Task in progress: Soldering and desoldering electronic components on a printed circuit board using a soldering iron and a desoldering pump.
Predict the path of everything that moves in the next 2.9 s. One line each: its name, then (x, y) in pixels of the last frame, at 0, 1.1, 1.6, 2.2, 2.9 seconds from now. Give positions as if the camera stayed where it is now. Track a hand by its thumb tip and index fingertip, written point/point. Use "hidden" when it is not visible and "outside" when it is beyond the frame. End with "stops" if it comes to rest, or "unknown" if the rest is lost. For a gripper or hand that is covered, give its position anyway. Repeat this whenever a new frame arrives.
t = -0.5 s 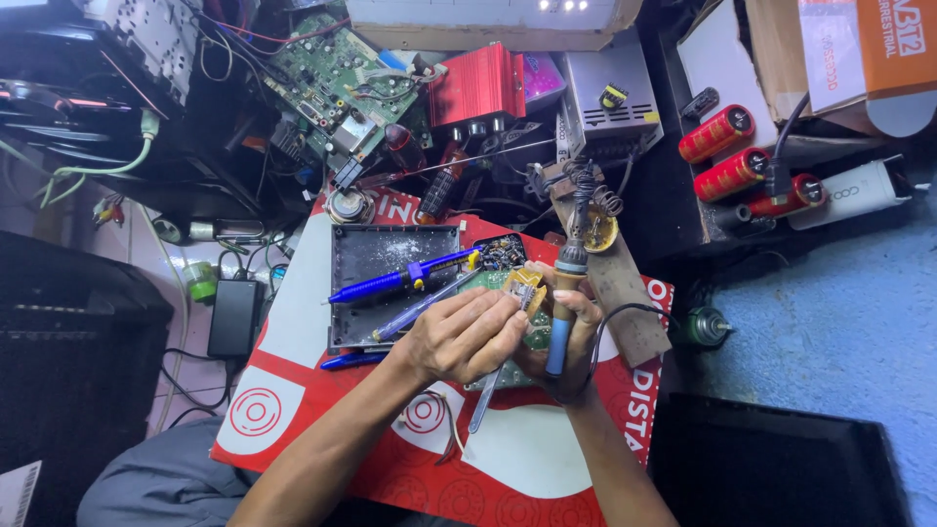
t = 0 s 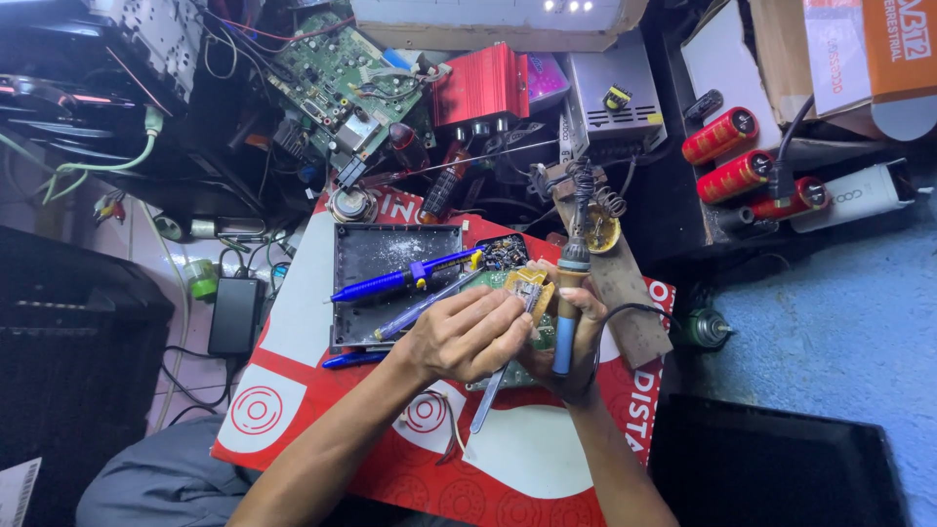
small yellow-brown circuit board: (530, 288) (542, 289) (550, 294) (544, 294) (543, 298)
metal tweezers: (496, 376) (512, 374) (509, 376) (514, 371) (494, 350)
right hand: (512, 308)/(559, 291) (507, 316)/(559, 284) (505, 322)/(560, 274) (513, 322)/(555, 277) (531, 332)/(563, 278)

